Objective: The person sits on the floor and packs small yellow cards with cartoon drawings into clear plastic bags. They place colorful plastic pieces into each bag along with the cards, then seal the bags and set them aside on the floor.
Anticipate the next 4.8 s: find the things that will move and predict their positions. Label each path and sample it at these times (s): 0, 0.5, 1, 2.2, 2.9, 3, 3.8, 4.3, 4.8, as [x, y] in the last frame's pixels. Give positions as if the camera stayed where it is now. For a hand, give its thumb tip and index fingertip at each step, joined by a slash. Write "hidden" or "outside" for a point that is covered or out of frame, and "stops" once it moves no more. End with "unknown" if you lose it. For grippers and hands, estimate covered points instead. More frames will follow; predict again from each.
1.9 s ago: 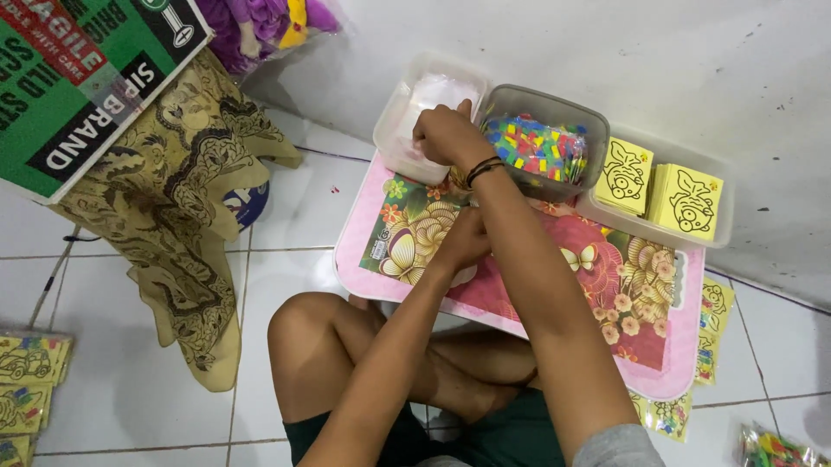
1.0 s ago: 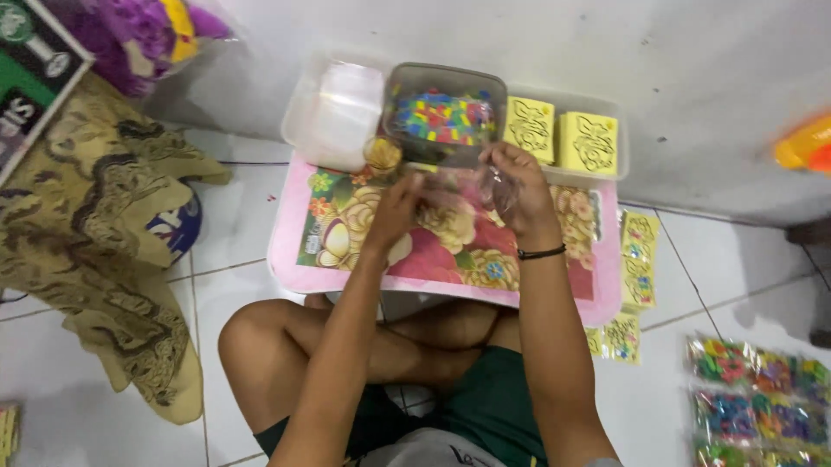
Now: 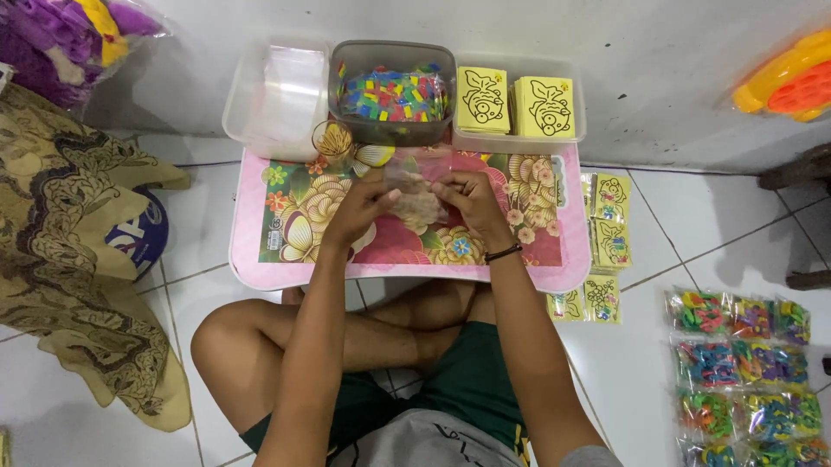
clear plastic bag: [418, 192] [408, 202] [407, 207] stops
yellow card with fish drawing: [545, 108] [545, 108] [545, 108] [545, 108] [546, 95] [546, 95] [473, 178] [479, 171] [486, 165]
left hand: [407, 186]/[402, 206] [394, 185]/[392, 194] [400, 192]/[398, 191] [401, 185]/[401, 189] [396, 181]/[399, 186] [396, 182]/[400, 186] [396, 180]/[397, 186] [402, 194]/[399, 192] [408, 211]/[405, 210]
right hand: [431, 186]/[431, 188] [425, 220]/[422, 209] [426, 209]/[422, 208] [536, 113]/[546, 103] [535, 112]/[534, 118] [535, 113]/[531, 119] [482, 177]/[478, 171] [484, 180]/[493, 159] [498, 173]/[509, 157]

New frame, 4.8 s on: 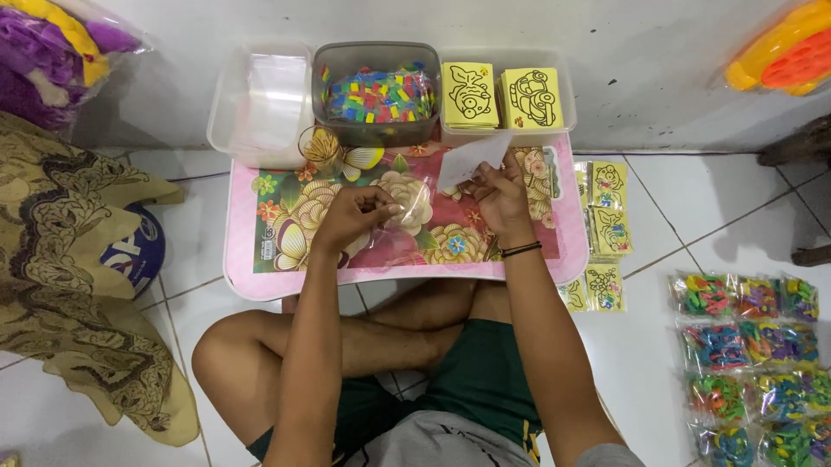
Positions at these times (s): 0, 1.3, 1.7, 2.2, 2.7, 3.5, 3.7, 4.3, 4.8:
clear plastic bag: [393, 213] [382, 232] [381, 232] [384, 192] [392, 188] [404, 186] stops
yellow card with fish drawing: [473, 160] [433, 194] [434, 205] [455, 182] [445, 186] [425, 178] [413, 179] [405, 180] [400, 182]
left hand: [395, 211]/[392, 210] [399, 214]/[396, 222] [401, 217]/[403, 218] [319, 168]/[387, 176] [309, 169]/[391, 175] [387, 190]/[393, 181] [386, 189]/[391, 179] [387, 188]/[390, 168] [386, 189]/[390, 182]
right hand: [485, 168]/[495, 150] [442, 199]/[448, 182] [436, 221]/[441, 199] [469, 203]/[467, 179] [444, 193]/[449, 181] [447, 176]/[453, 167] [445, 174]/[457, 161] [441, 185]/[447, 174] [434, 185]/[438, 170]

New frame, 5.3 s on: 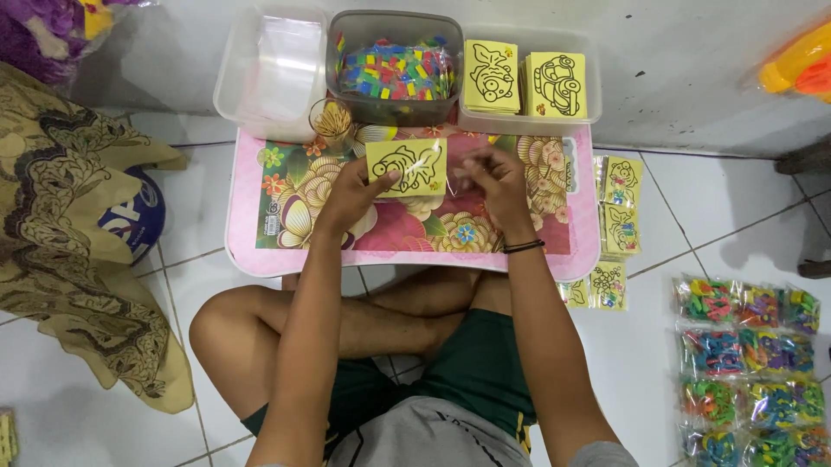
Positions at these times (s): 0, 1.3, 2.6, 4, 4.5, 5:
clear plastic bag: [418, 167] [437, 178] [414, 180] [407, 180] [411, 211] [410, 209]
yellow card with fish drawing: [406, 167] [430, 190] [412, 191] [405, 192] [403, 219] [403, 219]
small packet of colorful pieces: hidden hidden hidden [389, 68] [451, 144] [426, 176]
left hand: [395, 175]/[396, 176] [394, 176]/[395, 195] [396, 172]/[391, 165] [389, 170]/[390, 163] [400, 197]/[401, 178] [401, 195]/[398, 190]
right hand: [465, 160]/[463, 155] [473, 156]/[494, 121] [483, 138]/[494, 117] [390, 63]/[392, 51] [457, 146]/[463, 129] [446, 168]/[440, 159]

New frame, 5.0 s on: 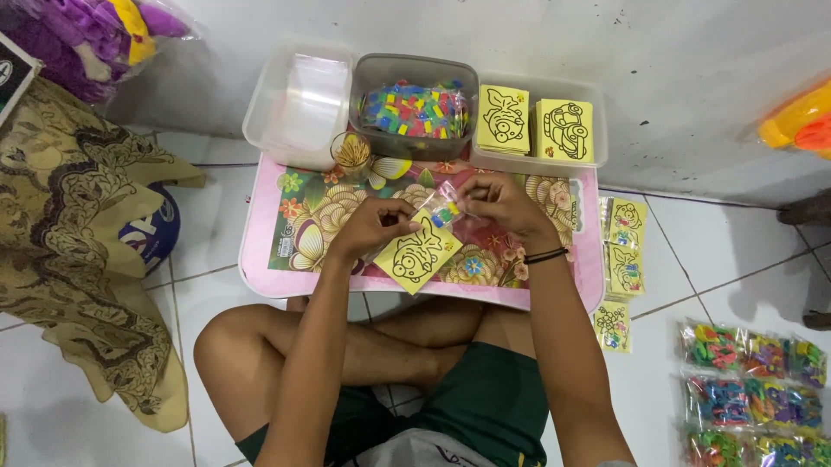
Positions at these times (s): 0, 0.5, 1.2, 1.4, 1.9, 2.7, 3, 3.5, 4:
clear plastic bag: [426, 244] [422, 245] [434, 200] [439, 212] [434, 219] [438, 220] [437, 220] [426, 193] [420, 194]
yellow card with fish drawing: [418, 253] [413, 256] [424, 196] [429, 209] [424, 217] [426, 217] [425, 218] [414, 194] [415, 194]
small packet of colorful pieces: [443, 213] [424, 231] [433, 198] [420, 203] [415, 209] [411, 206] [412, 206] [397, 188] [398, 187]
left hand: [418, 230]/[415, 225] [416, 226]/[419, 226] [394, 201]/[404, 201] [414, 218]/[400, 233] [406, 214]/[412, 213] [402, 210]/[411, 215] [401, 210]/[410, 215] [395, 188]/[404, 193] [397, 185]/[404, 197]
right hand: [462, 206]/[458, 197] [436, 226]/[439, 193] [441, 206]/[447, 191] [435, 211]/[447, 205] [437, 213]/[439, 207] [432, 211]/[437, 205] [431, 212]/[437, 202] [468, 187]/[472, 175] [439, 172]/[419, 155]

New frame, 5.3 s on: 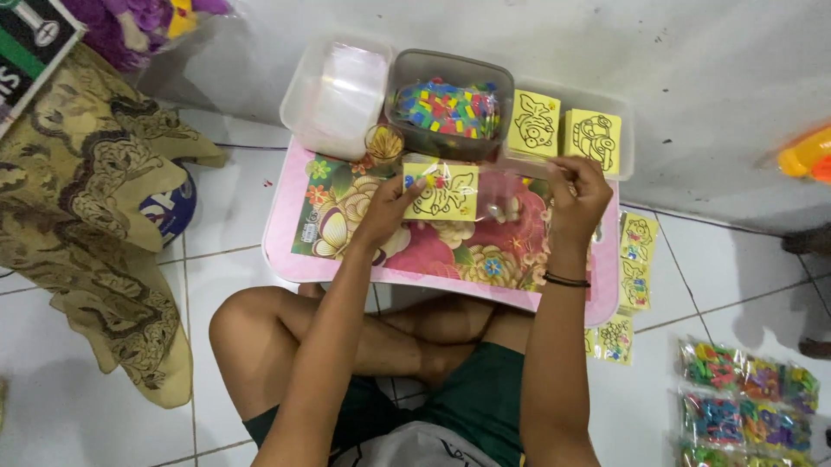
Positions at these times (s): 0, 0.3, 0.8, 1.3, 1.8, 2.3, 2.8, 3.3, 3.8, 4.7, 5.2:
clear plastic bag: [454, 191] [455, 193] [451, 192] [451, 191] [451, 190] [452, 188] [449, 185] [447, 184] [451, 185] [452, 196] [445, 175]
thin wooden stick: [535, 162] [497, 193] [472, 190] hidden hidden hidden hidden hidden hidden hidden hidden
left hand: [423, 180]/[424, 193] [425, 178]/[425, 194] [422, 175]/[426, 189] [419, 180]/[424, 192] [431, 201]/[431, 181] [431, 199]/[429, 178] [428, 196]/[427, 177] [428, 192]/[423, 174] [430, 197]/[428, 174] [430, 203]/[431, 185] [429, 186]/[428, 173]
right hand: [550, 165]/[552, 160] [508, 194]/[509, 191] [473, 198]/[475, 190] [463, 195]/[461, 182] [461, 195]/[464, 181] [479, 180]/[467, 196] [488, 182]/[480, 196] [486, 194]/[463, 191] [483, 192]/[453, 181] [480, 188]/[446, 189] [473, 194]/[498, 174]

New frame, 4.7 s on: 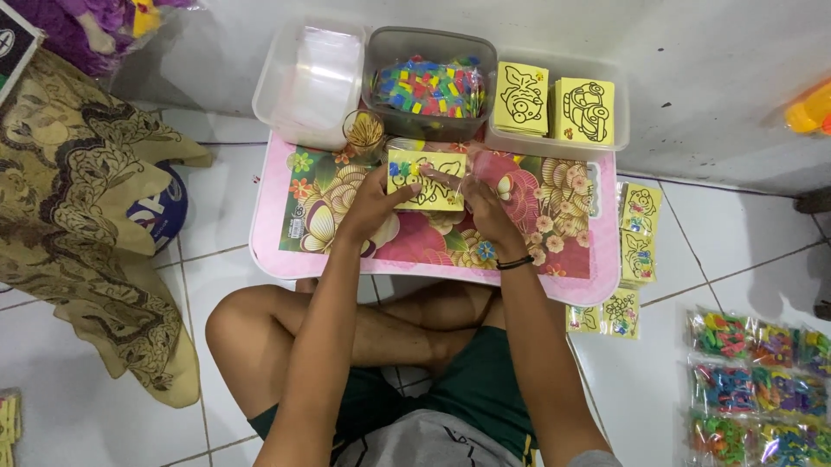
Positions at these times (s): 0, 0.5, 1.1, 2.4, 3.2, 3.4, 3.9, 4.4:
clear plastic bag: [436, 180] [426, 158] [456, 182] [434, 201] [441, 194] [442, 193] [441, 192] [441, 202]
yellow card with fish drawing: [426, 180] [415, 161] [453, 193] [436, 212] [441, 204] stops
small packet of colorful pieces: [409, 170] [397, 157] [448, 208] [430, 230] [433, 223] stops
left hand: [414, 189]/[415, 170] [411, 172]/[410, 158] [417, 170]/[424, 163] [400, 165]/[394, 137] [410, 178]/[411, 154] [410, 175]/[412, 149] [417, 181]/[414, 152] [409, 167]/[415, 175]
right hand: [461, 170]/[429, 173] [457, 177]/[482, 153] [488, 157]/[510, 148] [450, 185]/[468, 145] [457, 174]/[475, 142] [457, 175]/[477, 142] [454, 175]/[459, 151] [455, 178]/[467, 188]

